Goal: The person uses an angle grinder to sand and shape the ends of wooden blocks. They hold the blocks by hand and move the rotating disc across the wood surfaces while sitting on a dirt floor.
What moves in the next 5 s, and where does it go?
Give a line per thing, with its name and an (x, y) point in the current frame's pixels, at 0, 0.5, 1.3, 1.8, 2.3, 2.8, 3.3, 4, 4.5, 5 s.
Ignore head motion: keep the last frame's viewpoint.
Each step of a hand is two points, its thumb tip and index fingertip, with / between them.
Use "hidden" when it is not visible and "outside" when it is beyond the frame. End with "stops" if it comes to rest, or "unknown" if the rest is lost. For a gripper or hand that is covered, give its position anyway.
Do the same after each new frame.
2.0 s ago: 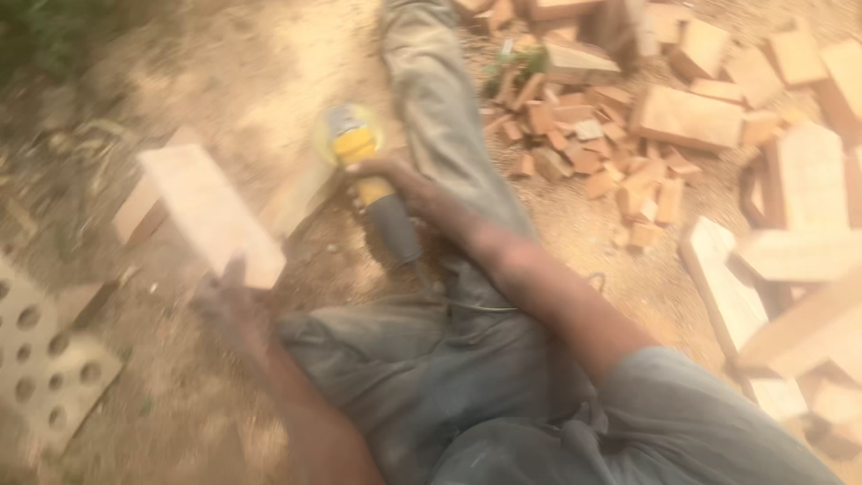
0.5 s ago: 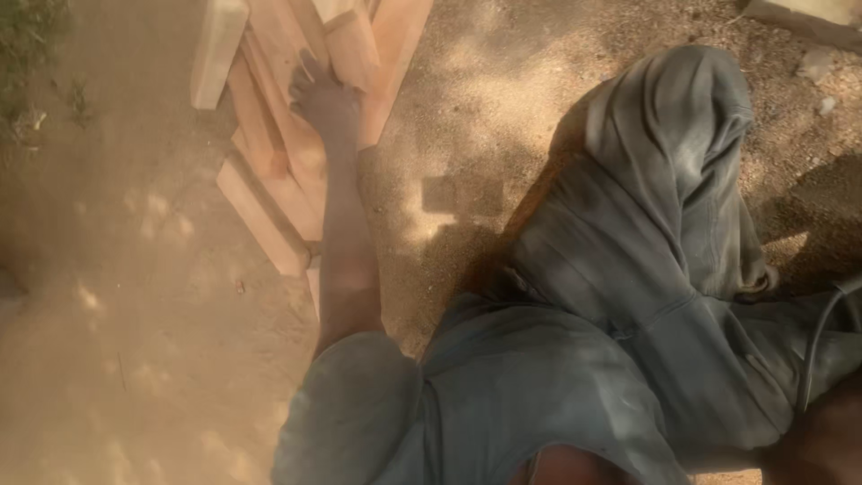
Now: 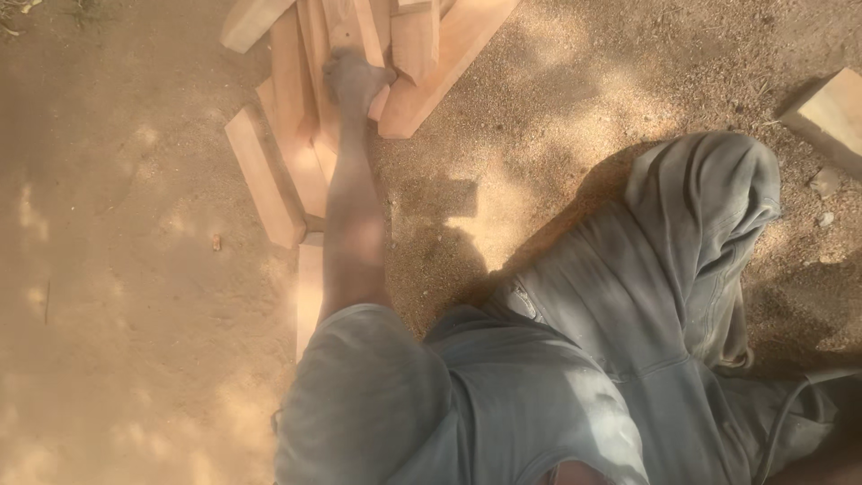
reddish pointed wooden block: (350, 34) (370, 83) outside outside outside outside outside outside outside outside
left hand: (392, 77)/(351, 68) (392, 117)/(370, 121) outside (851, 144)/outside (848, 138)/outside (848, 149)/outside (849, 159)/outside (848, 142)/outside (836, 135)/outside (843, 130)/outside

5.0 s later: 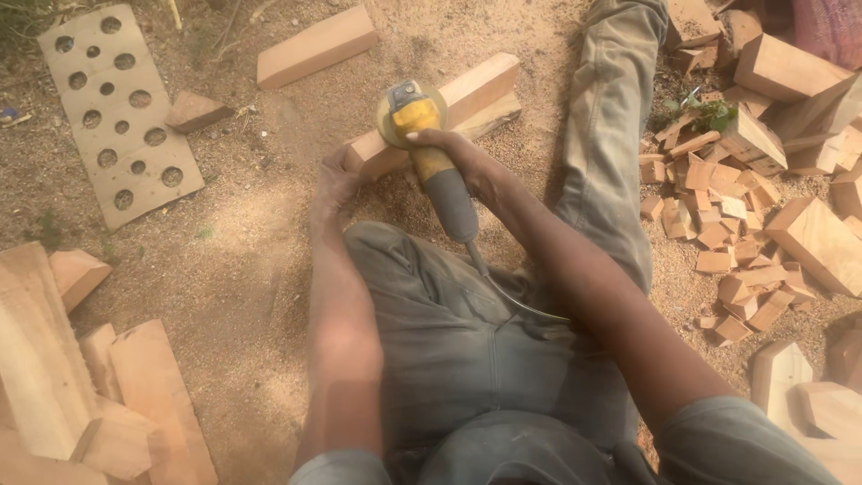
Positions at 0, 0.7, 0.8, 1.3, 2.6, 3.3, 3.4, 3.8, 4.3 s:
yellow and grey angle grinder: (428, 151) (566, 100) (572, 105) (483, 153) (451, 162) (448, 181) (456, 172) (464, 159) (477, 122)
reddish pointed wooden block: (438, 113) (429, 115) (422, 122) (409, 165) (410, 163) (408, 154) (407, 153) (405, 146) (399, 142)
left hand: (378, 180)/(369, 144) (377, 183)/(361, 144) (368, 182)/(355, 155) (325, 174)/(333, 203) (327, 188)/(326, 197) (328, 172)/(331, 192) (326, 171)/(331, 190) (322, 171)/(328, 191) (312, 163)/(319, 184)
right hand: (414, 134)/(413, 149) (562, 79)/(553, 82) (569, 84)/(556, 86) (466, 144)/(470, 143) (435, 151)/(438, 154) (433, 175)/(435, 175) (440, 169)/(442, 168) (444, 156)/(445, 154) (461, 104)/(461, 112)

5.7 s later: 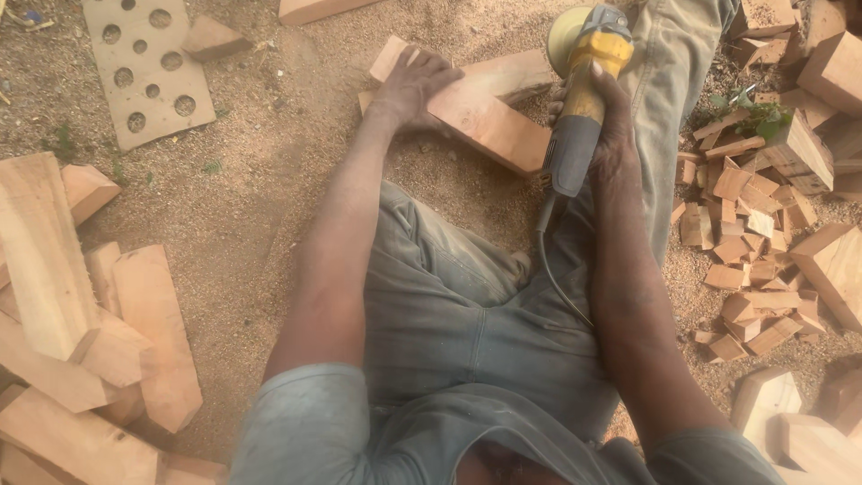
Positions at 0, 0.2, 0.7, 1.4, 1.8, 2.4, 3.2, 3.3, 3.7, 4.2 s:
yellow and grey angle grinder: (589, 92) (571, 103) (517, 102) (535, 99) (497, 122) (474, 124) (586, 73) (586, 70) (572, 80) (514, 98)
reddish pointed wooden block: (465, 110) (450, 109) (436, 95) (444, 95) (441, 93) (435, 82) (425, 56) (434, 78) (450, 89) (435, 90)
left hand: (446, 139)/(462, 71) (433, 145)/(425, 79) (395, 149)/(370, 87) (369, 134)/(373, 89) (364, 127)/(369, 84) (371, 123)/(368, 77) (387, 115)/(387, 88) (381, 118)/(390, 89) (398, 120)/(377, 73) (519, 120)/(532, 147)
right hand: (596, 68)/(572, 76) (568, 82)/(555, 87) (507, 91)/(509, 93) (521, 81)/(524, 83) (484, 108)/(484, 109) (460, 110)/(466, 109) (586, 56)/(573, 59) (584, 50)/(574, 51) (566, 62)/(555, 64) (509, 88)/(503, 95)

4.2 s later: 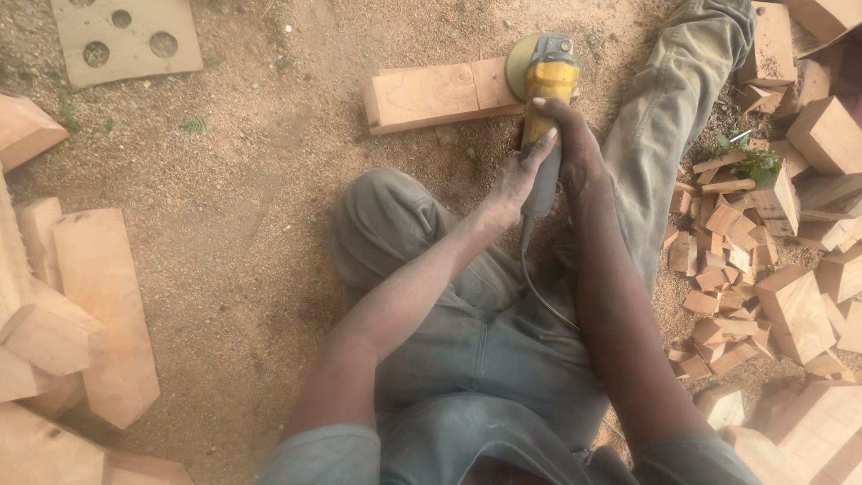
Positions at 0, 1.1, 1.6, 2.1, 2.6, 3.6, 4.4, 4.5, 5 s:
yellow and grey angle grinder: (544, 113) (656, 99) (631, 122) (583, 146) (586, 150) (552, 160) (567, 146) (543, 160) (543, 167)
reddish pointed wooden block: (461, 92) outside (495, 118) (496, 147) (499, 122) (469, 143) stops
left hand: (549, 139)/(548, 163) (479, 44)/outside (452, 174)/(431, 137) (441, 174)/(428, 145) (473, 157)/(441, 130) (559, 182)/(557, 187) (567, 173)/(569, 187) (552, 180)/(559, 185) (556, 182)/(552, 178)
right hand: (543, 103)/(530, 107) (660, 88)/(651, 68) (632, 113)/(617, 100) (577, 133)/(572, 125) (577, 144)/(573, 128) (529, 162)/(533, 157) (535, 151)/(540, 148) (520, 165)/(524, 157) (533, 171)/(534, 162)

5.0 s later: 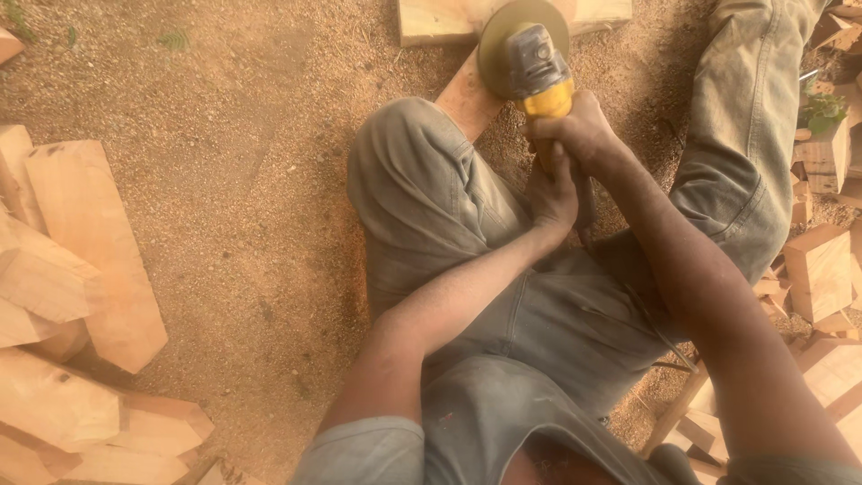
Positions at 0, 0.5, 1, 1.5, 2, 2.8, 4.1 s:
yellow and grey angle grinder: (554, 124) (564, 126) (572, 123) (558, 128) (542, 135) (544, 135) (547, 100)
left hand: (568, 140)/(559, 137) (568, 151)/(567, 154) (573, 153)/(574, 163) (563, 150)/(569, 152) (553, 153)/(555, 149) (556, 158)/(548, 157) (556, 124)/(551, 135)
right hand: (544, 128)/(544, 118) (547, 132)/(547, 125) (550, 132)/(552, 127) (535, 134)/(541, 124) (526, 140)/(534, 129) (531, 145)/(530, 134) (528, 105)/(531, 90)

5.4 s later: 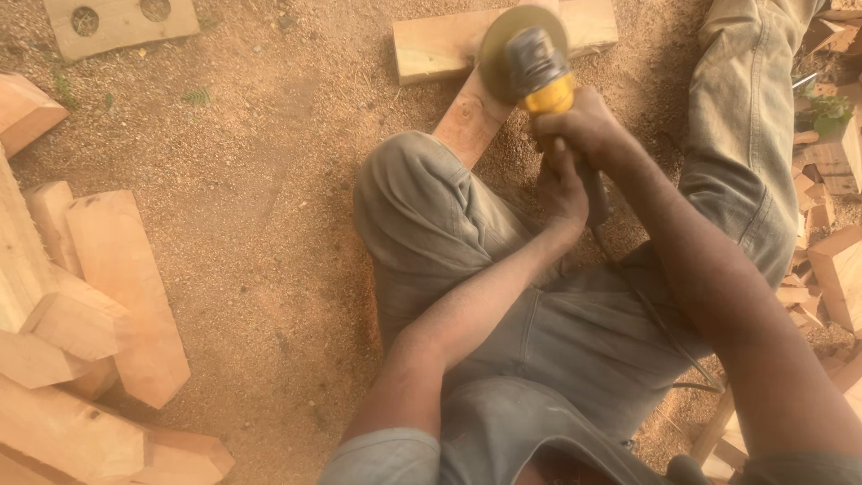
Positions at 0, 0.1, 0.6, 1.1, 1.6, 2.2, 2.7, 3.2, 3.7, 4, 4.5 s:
yellow and grey angle grinder: (556, 119) (541, 137) (572, 114) (582, 117) (649, 70) (740, 83) (733, 73) (649, 104) (590, 91) (567, 105) (561, 112)
reddish pointed wooden block: (482, 102) (482, 102) (482, 102) (482, 102) (482, 102) (473, 62) (526, 60) (517, 94) (500, 80) stops
left hand: (560, 142)/(570, 147) (554, 146)/(563, 145) (576, 136)/(576, 133) (575, 146)/(578, 147) (640, 119)/(608, 124) (460, 100)/(397, 72) (466, 86)/(465, 44) (537, 105)/(496, 87) (595, 115)/(589, 128) (574, 127)/(574, 132) (564, 133)/(571, 136)
right hand: (536, 129)/(537, 120) (530, 136)/(532, 126) (557, 121)/(557, 111) (554, 130)/(554, 124) (632, 71)/(629, 53) (762, 54)/(724, 42) (751, 44)/(714, 34) (635, 88)/(634, 73) (578, 91)/(573, 83) (558, 107)/(555, 93) (545, 114)/(546, 106)

